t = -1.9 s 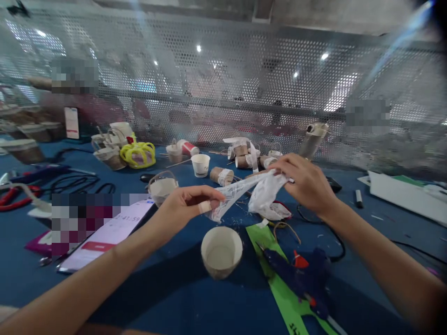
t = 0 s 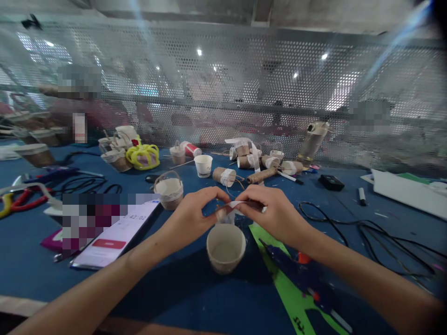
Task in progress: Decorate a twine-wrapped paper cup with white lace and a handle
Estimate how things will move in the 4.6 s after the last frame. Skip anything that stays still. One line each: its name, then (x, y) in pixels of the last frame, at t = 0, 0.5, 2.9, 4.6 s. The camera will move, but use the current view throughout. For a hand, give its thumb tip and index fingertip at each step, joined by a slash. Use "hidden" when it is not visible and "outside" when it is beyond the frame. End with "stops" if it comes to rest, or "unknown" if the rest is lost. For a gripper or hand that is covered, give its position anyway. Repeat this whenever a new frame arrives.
white lace strip: (229, 210) (221, 189) (247, 198) (240, 194)
left hand: (231, 208)/(230, 206) (211, 179)/(210, 180) (211, 196)/(212, 206) (204, 189)/(206, 198)
right hand: (237, 204)/(236, 211) (248, 197)/(248, 201) (279, 166)/(279, 161) (260, 157)/(260, 154)

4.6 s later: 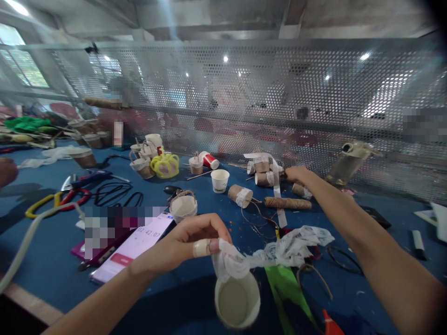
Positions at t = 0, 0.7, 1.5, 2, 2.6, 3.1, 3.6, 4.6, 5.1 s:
white lace strip: (262, 256) (250, 281) (259, 275) (269, 329) outside outside outside outside outside
left hand: (221, 245)/(221, 250) (231, 280)/(227, 275) (233, 264)/(236, 254) outside/(266, 294) outside/(265, 333) outside outside outside unknown
right hand: (282, 177)/(283, 172) outside/(239, 262) (278, 271)/(276, 268) (268, 308)/(264, 306) outside outside outside outside outside

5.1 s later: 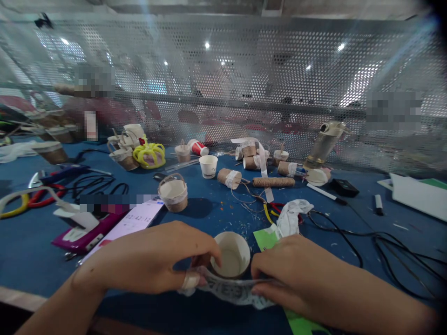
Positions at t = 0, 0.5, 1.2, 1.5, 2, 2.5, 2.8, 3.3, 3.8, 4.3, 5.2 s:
white lace strip: (234, 291) (241, 260) (250, 270) (249, 271) (241, 276) (244, 275) (247, 274) (257, 274) (251, 266) (246, 209) (245, 212)
twine-wrapped paper cup: (230, 256) (230, 256) (238, 253) (236, 254) (239, 254) (239, 254) (239, 253) (245, 255) (244, 246) (230, 194) (231, 200)
clear glue sticks: (182, 167) (182, 167) (182, 167) (182, 167) (182, 167) (213, 129) (228, 112) (260, 149) (264, 170) stops
blue hot glue gun: (313, 286) (313, 286) (313, 286) (313, 286) (313, 286) (313, 286) (313, 286) (313, 286) (313, 286) (314, 286) (324, 296)
green card strip: (267, 240) (267, 240) (267, 240) (267, 240) (267, 240) (267, 240) (267, 240) (267, 240) (267, 240) (267, 240) (304, 308)
right hand: (259, 293)/(262, 288) (286, 225)/(286, 231) (275, 191)/(270, 196) (199, 172)/(199, 168) (176, 178)/(172, 175) (185, 166)/(180, 161) (228, 109)/(225, 101) (264, 150)/(256, 145) (272, 221)/(274, 230) (297, 243)/(298, 256) (310, 264)/(288, 260)

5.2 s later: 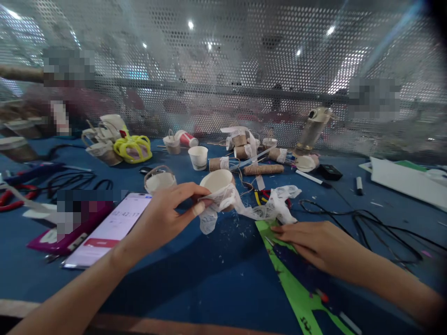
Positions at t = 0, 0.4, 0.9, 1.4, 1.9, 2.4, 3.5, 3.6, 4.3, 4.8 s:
white lace strip: (234, 200) (241, 228) (231, 240) (231, 247) (243, 252) (236, 253) (239, 242) (239, 240) (243, 244) (236, 246)
twine-wrapped paper cup: (219, 189) (234, 215) (230, 219) (224, 230) stops
blue hot glue gun: (307, 270) (323, 280) stops
green card strip: (290, 282) (304, 286) stops
left hand: (204, 202)/(209, 199) (219, 226)/(224, 228) (218, 233)/(225, 235) (214, 236)/(218, 239) (212, 247)/(218, 253) (186, 254)/(208, 260) (185, 265)/(196, 272) (194, 272)/(192, 272) (196, 260)/(210, 272) (204, 260)/(225, 273)
right hand: (296, 243)/(276, 242) (292, 220)/(277, 218) (240, 234)/(235, 234) (244, 242)/(244, 233) (269, 235)/(274, 240) (275, 231)/(277, 236) (292, 214)/(285, 220) (291, 210)/(287, 216) (306, 208)/(296, 205) (253, 257)/(244, 227)

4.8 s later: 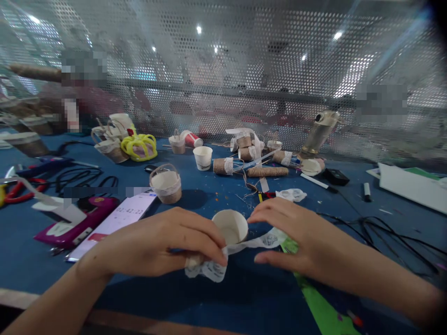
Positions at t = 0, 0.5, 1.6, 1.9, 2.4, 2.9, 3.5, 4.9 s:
white lace strip: (241, 247) (231, 281) (235, 246) (251, 252) (253, 263) (256, 267) (258, 263) (257, 261)
twine-wrapped paper cup: (230, 230) (230, 230) (231, 229) (243, 234) (247, 258) (249, 281) (255, 278) (240, 258)
left hand: (208, 259)/(229, 274) (209, 273)/(226, 283) (208, 229)/(218, 234) (220, 232)/(227, 235) (224, 233)/(234, 226) (219, 229)/(228, 230) (224, 235)/(228, 232) (236, 243)/(225, 246)
right hand: (258, 260)/(249, 228) (254, 295)/(259, 287) (257, 251)/(244, 244) (268, 279)/(257, 246) (264, 250)/(274, 249) (268, 248)/(273, 252) (268, 239)/(275, 248) (268, 237)/(266, 233)

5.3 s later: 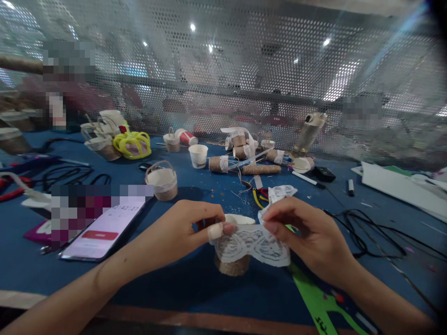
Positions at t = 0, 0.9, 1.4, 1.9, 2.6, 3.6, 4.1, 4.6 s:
white lace strip: (251, 245) (248, 244) (245, 243) (249, 241) (252, 278) (263, 265) (240, 261) (245, 236)
twine-wrapped paper cup: (234, 247) (236, 237) (239, 239) (227, 233) (238, 259) (246, 254) (233, 265) (236, 242)
left hand: (233, 227)/(220, 238) (232, 233)/(220, 228) (236, 229)/(231, 225) (233, 226)/(233, 208) (227, 300)/(245, 222) (231, 293)/(251, 223) (221, 228)/(242, 210) (243, 254)/(248, 215)
right hand: (265, 223)/(263, 225) (261, 229)/(257, 223) (258, 227)/(253, 227) (266, 232)/(261, 221) (264, 233)/(261, 236) (263, 226)/(256, 221) (265, 236)/(259, 239) (254, 235)/(253, 235)

